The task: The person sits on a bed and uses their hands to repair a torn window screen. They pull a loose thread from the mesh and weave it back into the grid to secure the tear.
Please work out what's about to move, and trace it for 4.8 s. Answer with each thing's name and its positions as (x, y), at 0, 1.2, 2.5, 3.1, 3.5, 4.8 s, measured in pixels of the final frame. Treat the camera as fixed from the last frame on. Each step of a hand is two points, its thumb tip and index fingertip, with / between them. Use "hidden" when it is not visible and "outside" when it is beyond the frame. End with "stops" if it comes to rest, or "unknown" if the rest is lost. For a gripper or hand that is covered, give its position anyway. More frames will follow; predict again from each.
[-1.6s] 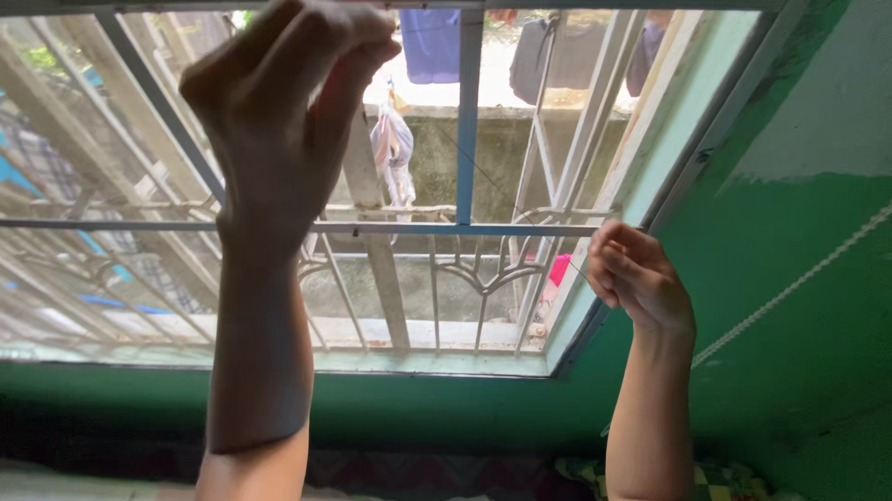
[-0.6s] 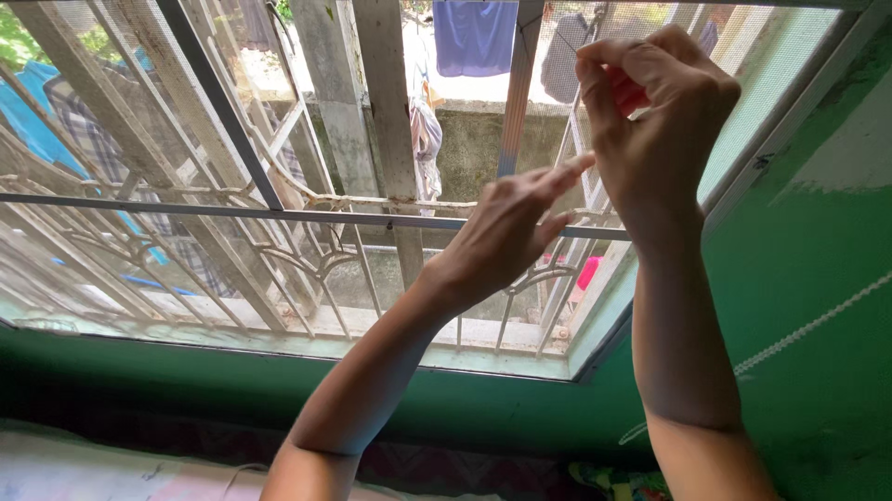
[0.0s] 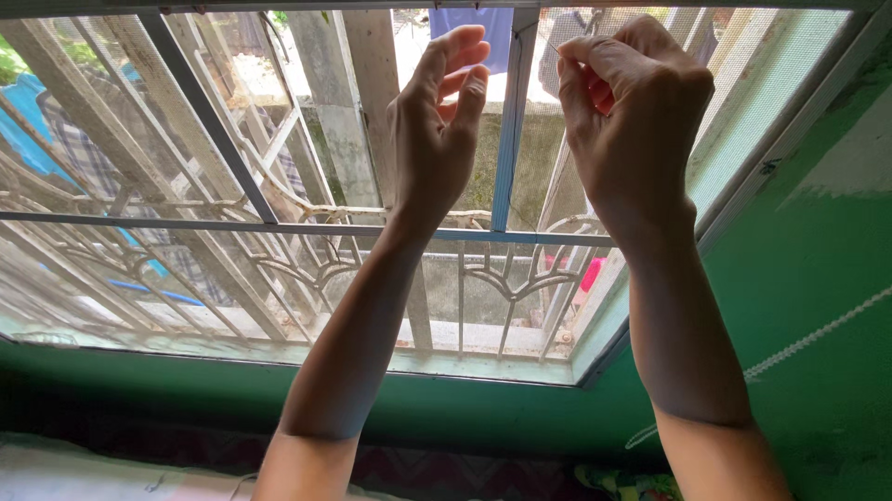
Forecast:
thin black thread: (517, 97) (524, 111) (520, 126) (541, 191) (466, 290) (545, 110)
sewing needle: (555, 53) hidden hidden (718, 174) (695, 140) (565, 60)
left hand: (478, 74)/(475, 38) (502, 38)/(519, 37) (508, 103)/(509, 72) (381, 132)/(404, 122) (368, 308)/(364, 274) (583, 212)/(596, 204)
right hand: (570, 59)/(569, 52) (552, 28)/(566, 37) (525, 387)/(539, 404) (688, 200)/(683, 204) (678, 174)/(673, 167) (583, 80)/(586, 79)

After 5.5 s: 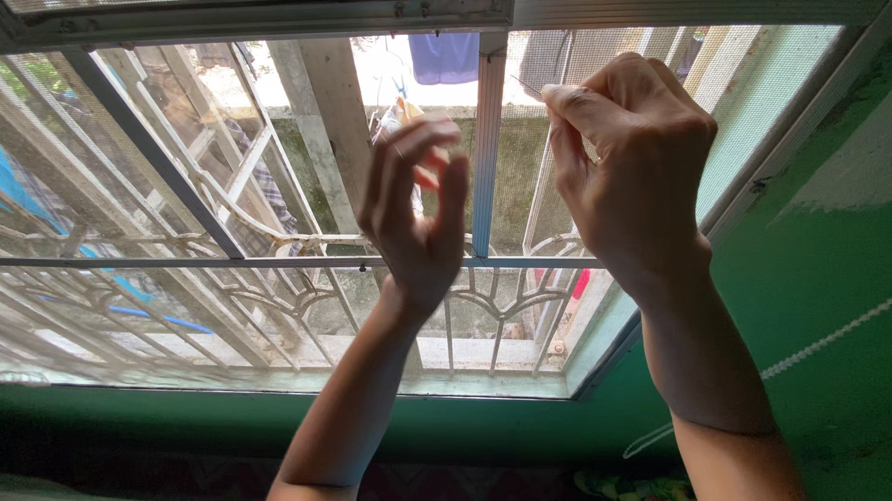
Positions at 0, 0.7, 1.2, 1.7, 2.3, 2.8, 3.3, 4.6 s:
thin black thread: (505, 132) (508, 123) hidden hidden hidden (537, 155) (602, 165) (504, 163)
sewing needle: (531, 89) (523, 83) (514, 77) (510, 77) (382, 179) (737, 114) hidden (524, 104)
left hand: (471, 165)/(462, 137) (471, 91)/(492, 90) (471, 82)/(487, 70) (470, 67)/(488, 61) (358, 192)/(360, 191) (535, 224)/(499, 147) (509, 137)/(522, 117) (464, 242)/(454, 243)
right hand: (555, 108)/(560, 100) (546, 105)/(552, 102) (527, 77)/(536, 77) (512, 76)/(526, 65) (404, 196)/(392, 165) (668, 162)/(669, 151) outside (541, 123)/(549, 118)

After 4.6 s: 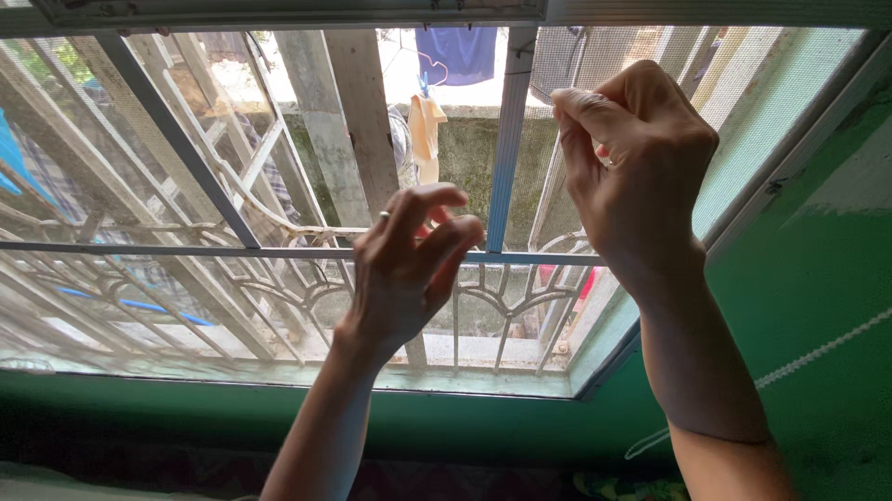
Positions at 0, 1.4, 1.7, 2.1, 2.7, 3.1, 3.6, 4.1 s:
thin black thread: (523, 153) (521, 78) (520, 94) (518, 124) (584, 178) (520, 170) (517, 149) (518, 137)
sewing needle: (545, 95) hidden (464, 90) (493, 100) (536, 115) (564, 126) (535, 111) (530, 99)
left hand: (479, 231)/(469, 233) (494, 83)/(507, 83) (432, 91)/(445, 83) (410, 144)/(426, 118) (416, 192)/(418, 194) (456, 237)/(460, 234) (489, 205)/(498, 204) (508, 187)/(507, 181)
right hand: (561, 114)/(569, 109) (540, 92)/(559, 70) (483, 113)/(487, 97) (431, 239)/(420, 241) (802, 176)/(797, 172) (571, 131)/(576, 128) (536, 129)/(556, 133) (531, 121)/(545, 116)

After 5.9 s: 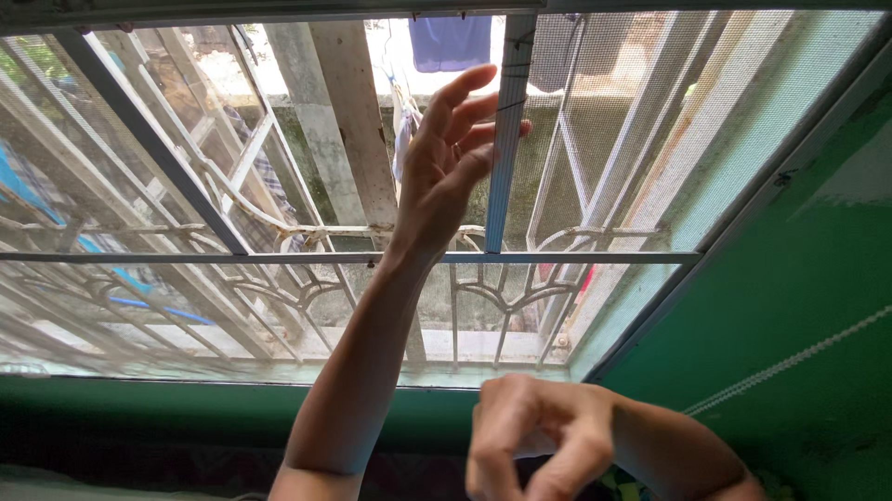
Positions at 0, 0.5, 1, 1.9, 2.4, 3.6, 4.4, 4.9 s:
thin black thread: (511, 109) (524, 81) (518, 75) (512, 119) (514, 135) (502, 69) (510, 159) (503, 173)
sewing needle: hidden hidden hidden (528, 111) (522, 108) hidden hidden (574, 152)
left hand: (497, 142)/(484, 78) (525, 93)/(503, 57) (516, 98)/(517, 73) (493, 102)/(490, 58) (496, 104)/(485, 61) (390, 121)/(436, 88) (499, 124)/(500, 85) (515, 150)/(494, 87)
right hand: outside outside outside (534, 133)/(543, 118) (531, 134)/(542, 122) (451, 122)/(457, 124) (604, 291)/(597, 296) (584, 160)/(590, 156)

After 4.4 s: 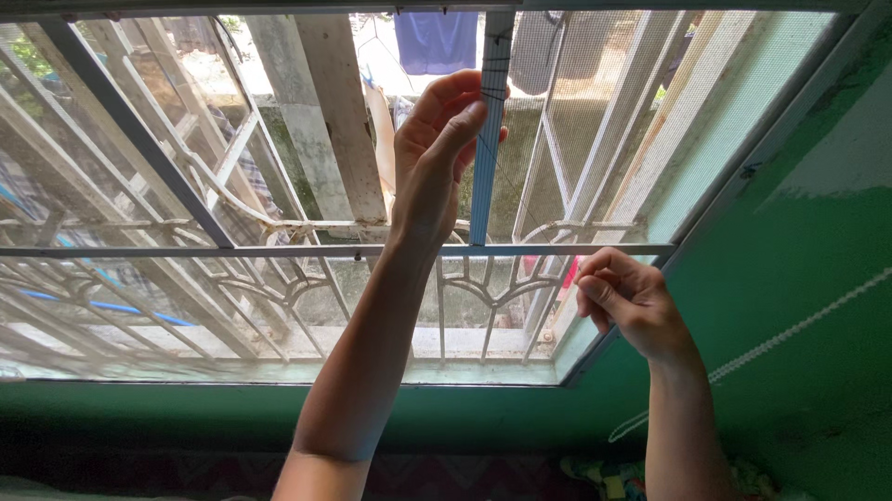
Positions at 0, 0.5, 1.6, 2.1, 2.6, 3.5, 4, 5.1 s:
thin black thread: (495, 153) (487, 164) (481, 167) (482, 164) (476, 175) (543, 111) (604, 158) (514, 171)
sewing needle: hidden (554, 143) (506, 117) (505, 119) (462, 106) hidden hidden (557, 143)
left hand: (482, 118)/(482, 80) (498, 143)/(477, 83) (491, 139)/(478, 99) (461, 124)/(477, 102) (447, 112)/(461, 106) (475, 107)/(487, 82) (464, 92)/(468, 70) (475, 144)/(478, 125)
right hand: (586, 280)/(580, 285) (564, 151)/(569, 147) (516, 141)/(529, 124) (502, 121)/(518, 116) (464, 131)/(479, 116) (743, 53)/(720, 58) (841, 194)/(815, 193) (569, 148)/(569, 144)

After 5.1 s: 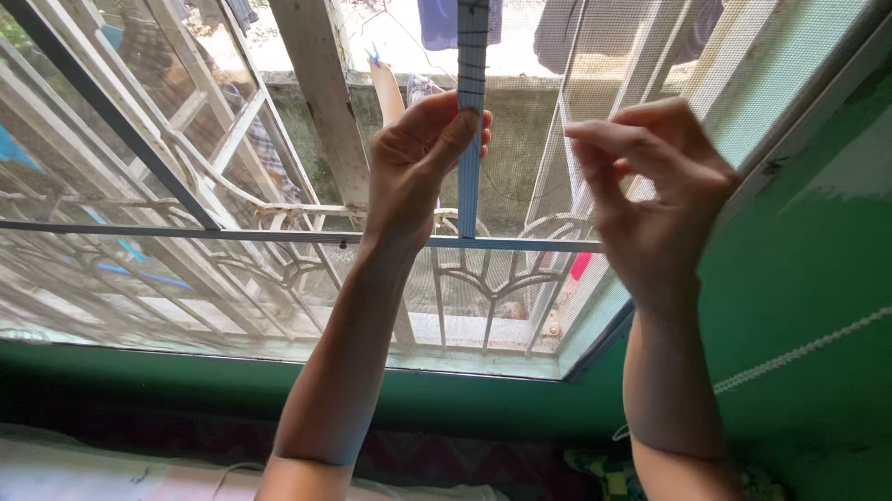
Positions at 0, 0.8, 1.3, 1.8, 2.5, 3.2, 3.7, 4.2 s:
thin black thread: (509, 160) (485, 166) (476, 154) (463, 133) (462, 94) (538, 191) (486, 161) (486, 162)
sewing needle: (557, 129) (489, 112) (486, 111) (455, 131) (407, 161) (690, 229) (494, 132) (495, 128)
left hand: (470, 127)/(476, 106) (464, 132)/(472, 112) (453, 124)/(466, 105) (457, 97)/(480, 87) (378, 170)/(400, 155) (484, 135)/(484, 119) (483, 138)/(481, 116) (486, 140)/(484, 122)
right hand: (571, 136)/(572, 131) (508, 139)/(511, 119) (486, 126)/(506, 114) (473, 112)/(484, 111) (419, 179)/(423, 169) (657, 242)/(645, 244) (509, 136)/(518, 131) (501, 137)/(513, 123)

